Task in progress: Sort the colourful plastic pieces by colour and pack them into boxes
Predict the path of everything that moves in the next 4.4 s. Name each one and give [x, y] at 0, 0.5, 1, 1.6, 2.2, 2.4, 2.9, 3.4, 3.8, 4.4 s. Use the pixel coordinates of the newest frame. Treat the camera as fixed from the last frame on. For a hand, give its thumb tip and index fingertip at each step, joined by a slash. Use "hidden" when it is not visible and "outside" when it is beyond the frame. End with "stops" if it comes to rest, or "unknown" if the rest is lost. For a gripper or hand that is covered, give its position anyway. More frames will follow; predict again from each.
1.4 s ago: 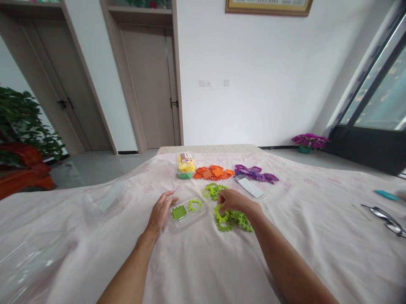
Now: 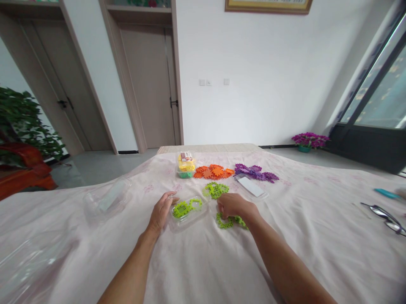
green toothed ring piece: [224, 220] [214, 190] [183, 209] hidden hidden hidden hidden hidden hidden hidden
green toothed plastic piece: hidden hidden hidden [243, 217] [243, 217] [238, 211] [227, 189] [190, 205] [190, 205] hidden
left hand: [172, 197]/[175, 194] [172, 197]/[176, 194] [174, 198]/[178, 195] [170, 196]/[172, 193] [170, 196]/[172, 193] [170, 196]/[172, 193] [172, 197]/[174, 193] [176, 199]/[179, 193] [174, 200]/[179, 194] [203, 211]/[203, 211]
right hand: [227, 218]/[222, 214] [218, 187]/[218, 185] [204, 194]/[202, 191] [245, 215]/[237, 200] [239, 209]/[232, 198] [244, 217]/[232, 204] [228, 187]/[229, 183] [193, 196]/[193, 187] [214, 185]/[211, 181] [242, 206]/[236, 194]

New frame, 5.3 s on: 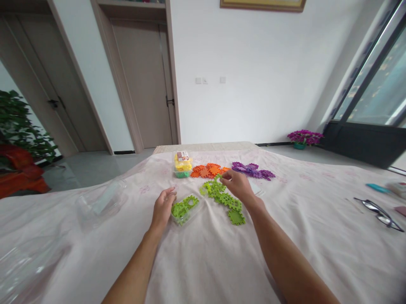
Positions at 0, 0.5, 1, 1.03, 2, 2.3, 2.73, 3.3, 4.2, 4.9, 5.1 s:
green toothed plastic piece: [219, 182] [211, 185] [191, 201] [191, 201] hidden hidden hidden hidden hidden hidden hidden
green perforated plastic piece: hidden hidden [224, 197] [224, 197] [213, 184] [190, 202] hidden hidden hidden hidden hidden
green lattice plastic piece: hidden hidden hidden hidden hidden hidden hidden hidden [233, 203] [218, 185] [201, 191]
right hand: [224, 180]/[223, 180] [210, 187]/[209, 184] [229, 204]/[229, 196] [228, 204]/[229, 197] [217, 187]/[215, 184] [232, 201]/[228, 193] [195, 198]/[192, 197] [189, 203]/[188, 203] [235, 206]/[236, 198] [220, 184]/[218, 182] [208, 190]/[206, 185]

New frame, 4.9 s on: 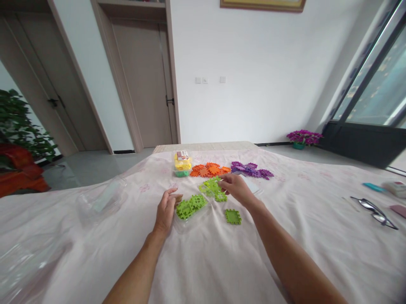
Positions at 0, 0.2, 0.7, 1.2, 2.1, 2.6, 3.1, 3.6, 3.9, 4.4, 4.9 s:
green lattice plastic piece: [217, 184] [200, 190] [194, 201] [194, 201] [195, 201] hidden hidden hidden hidden hidden hidden
green solid square piece: [233, 217] [233, 217] hidden hidden [233, 217] [213, 192] [180, 206] [175, 205] stops
lime green frame piece: hidden hidden hidden hidden hidden hidden hidden [205, 188] [205, 188] [209, 180] [197, 195]
left hand: [174, 196]/[176, 190] [175, 196]/[177, 191] [176, 196]/[179, 192] [176, 197]/[179, 193] [171, 196]/[173, 193] [174, 196]/[177, 193] [175, 196]/[178, 193] [169, 195]/[170, 192] [167, 195]/[168, 193] [168, 195]/[169, 193] [170, 196]/[172, 193]
right hand: [219, 183]/[217, 181] [208, 189]/[205, 184] [195, 200]/[192, 197] unknown

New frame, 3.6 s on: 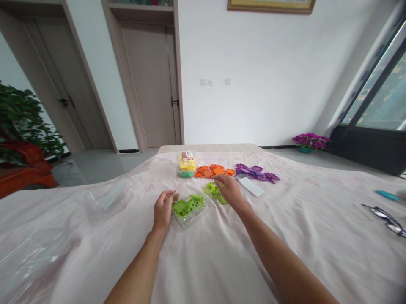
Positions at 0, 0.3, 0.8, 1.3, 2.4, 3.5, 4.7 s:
lime green frame piece: [209, 191] [209, 191] [214, 182] [202, 197] [199, 198] stops
left hand: [174, 196]/[175, 193] [172, 196]/[173, 194] [173, 196]/[174, 194] [175, 197]/[177, 194] [175, 196]/[176, 194] [175, 196]/[176, 194] [180, 201]/[185, 208]
right hand: [215, 183]/[211, 180] [211, 195]/[209, 185] [216, 185]/[215, 188] [214, 196]/[200, 192] [223, 191]/[222, 183] [224, 185]/[223, 187] [222, 191]/[223, 182]

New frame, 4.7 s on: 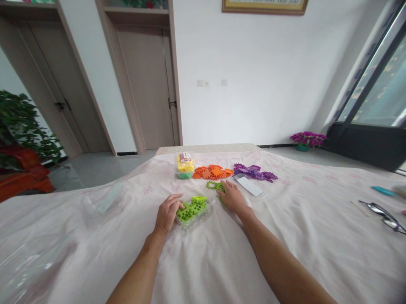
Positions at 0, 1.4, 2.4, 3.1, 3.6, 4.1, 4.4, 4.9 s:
green toothed plastic piece: [221, 195] [199, 204] [199, 201] hidden hidden hidden hidden hidden
green toothed plastic piece: hidden hidden [224, 182] [185, 209] [185, 207] hidden hidden hidden
small green toothed piece: hidden hidden [221, 191] [221, 191] [221, 191] [221, 190] [205, 186] [191, 204]
left hand: [178, 203]/[184, 209] [179, 201]/[185, 207] [177, 201]/[182, 198] stops
right hand: [220, 191]/[221, 182] [200, 201]/[199, 203] [222, 185]/[222, 184] [191, 208]/[191, 211] [220, 187]/[218, 182] [220, 193]/[221, 186] [205, 191]/[206, 183] [190, 208]/[188, 202]

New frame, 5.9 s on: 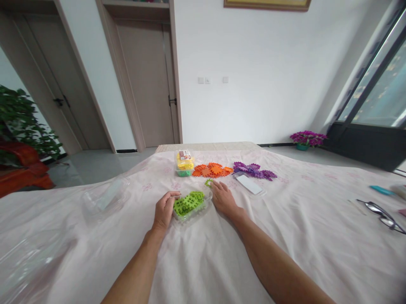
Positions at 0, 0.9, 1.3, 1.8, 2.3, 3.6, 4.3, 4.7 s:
clear lid with white label: [250, 184] [250, 184] [250, 184] [250, 184] [250, 184] [249, 183] [245, 182] [238, 182]
small green ring piece: [209, 182] [214, 181] [194, 190] [188, 199] [188, 201] hidden hidden hidden
right hand: [214, 194]/[210, 184] [215, 186]/[215, 181] [196, 196]/[195, 188] [193, 202]/[191, 194] [201, 195]/[198, 190] [247, 190]/[250, 187] [252, 188]/[260, 183] [252, 185]/[258, 180]

